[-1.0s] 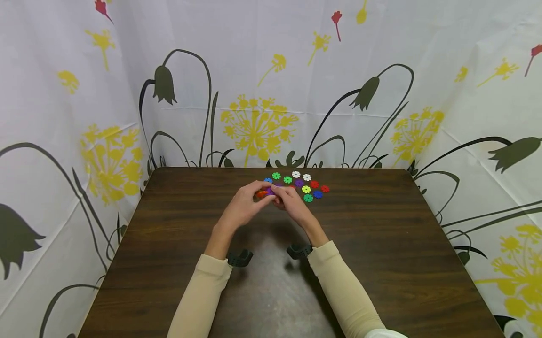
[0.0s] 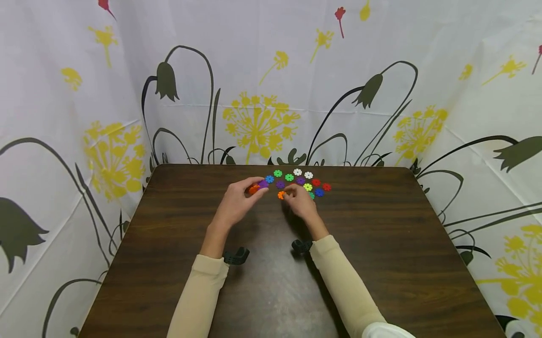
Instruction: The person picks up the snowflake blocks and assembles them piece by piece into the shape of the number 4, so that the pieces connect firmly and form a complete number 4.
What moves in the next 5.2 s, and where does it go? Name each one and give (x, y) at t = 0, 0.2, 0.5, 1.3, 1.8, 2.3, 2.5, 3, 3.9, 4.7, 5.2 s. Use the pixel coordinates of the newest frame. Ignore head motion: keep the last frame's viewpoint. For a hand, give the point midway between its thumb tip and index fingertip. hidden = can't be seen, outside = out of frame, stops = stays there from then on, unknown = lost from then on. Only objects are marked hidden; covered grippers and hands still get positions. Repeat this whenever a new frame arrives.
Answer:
orange snowflake block: (281, 195) (281, 195) (282, 195) (280, 195) (277, 192) (275, 186) (274, 185) (268, 187) (265, 188) (266, 188) (271, 187)
right hand: (272, 193) (272, 192) (272, 193) (272, 193) (270, 190) (269, 185) (268, 183) (263, 186) (258, 190) (258, 189) (262, 185)

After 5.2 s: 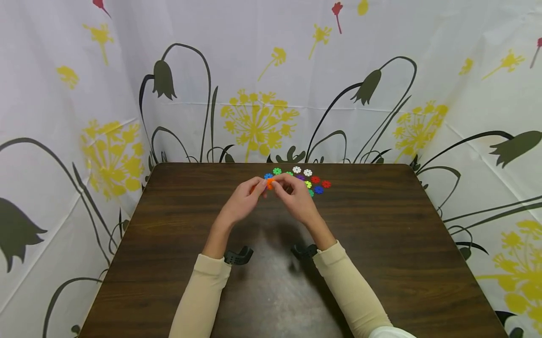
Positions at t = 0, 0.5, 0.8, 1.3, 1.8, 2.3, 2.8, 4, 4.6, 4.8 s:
purple snowflake block: (259, 189) (261, 190) (254, 187) (251, 182) (252, 182) (252, 184) (250, 183) (255, 189) stops
orange snowflake block: (269, 185) (269, 186) (261, 181) (259, 181) (262, 181) (262, 182) (260, 182) (265, 186) stops
pink snowflake block: hidden hidden (296, 194) (296, 194) (296, 194) (296, 194) (296, 195) (295, 191) (293, 184) (292, 183)
left hand: (257, 186) (255, 182) (247, 179) (250, 182) (253, 182) (253, 183) (250, 183) (255, 186) stops
right hand: (260, 183) (274, 182) (287, 186) (288, 193) (286, 193) (286, 193) (288, 193) (289, 190) (287, 181) (286, 180)

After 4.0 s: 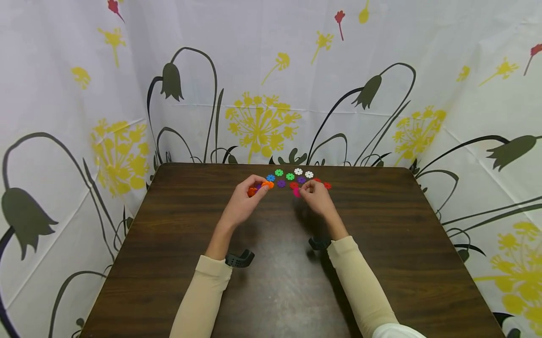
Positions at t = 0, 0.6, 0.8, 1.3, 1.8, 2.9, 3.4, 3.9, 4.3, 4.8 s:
pink snowflake block: (296, 192) (295, 184) (294, 183) (288, 182) (282, 182) (279, 182) (278, 183) (281, 181) stops
right hand: (291, 190) (290, 182) (289, 181) (282, 180) (275, 180) (273, 185) (271, 185) (283, 181) (293, 186) (301, 190)

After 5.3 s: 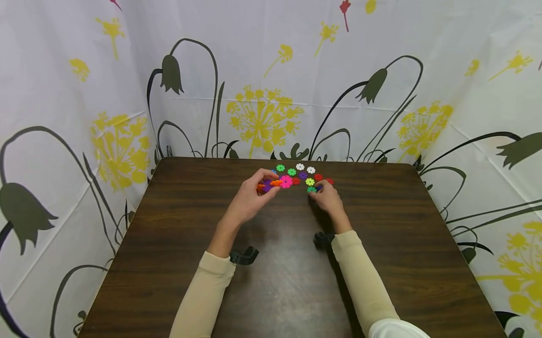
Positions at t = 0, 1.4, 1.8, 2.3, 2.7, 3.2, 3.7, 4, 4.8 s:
orange snowflake block: (260, 188) (253, 186) (254, 185) (257, 188) (258, 188) (265, 184) (275, 183) (276, 185) (278, 187)
purple snowflake block: (268, 186) (260, 181) (261, 181) (264, 184) (265, 186) (272, 179) (281, 178) (281, 180) (284, 184)
orange snowflake block: (276, 183) (268, 178) (270, 178) (274, 184) (275, 185) (281, 178) (290, 178) stops
pink snowflake block: (286, 181) (277, 176) (278, 176) (282, 181) (283, 184) (291, 177) (298, 175) stops
dark green snowflake block: (312, 190) (309, 190) (305, 182) (297, 180) (293, 182) (299, 174) (304, 168) stops
left hand: (269, 184) (260, 179) (261, 180) (264, 184) (265, 185) (272, 179) (281, 176) (282, 177) (280, 170)
right hand: (302, 188) (302, 188) (299, 180) (292, 178) (289, 180) (291, 173) (294, 165) stops

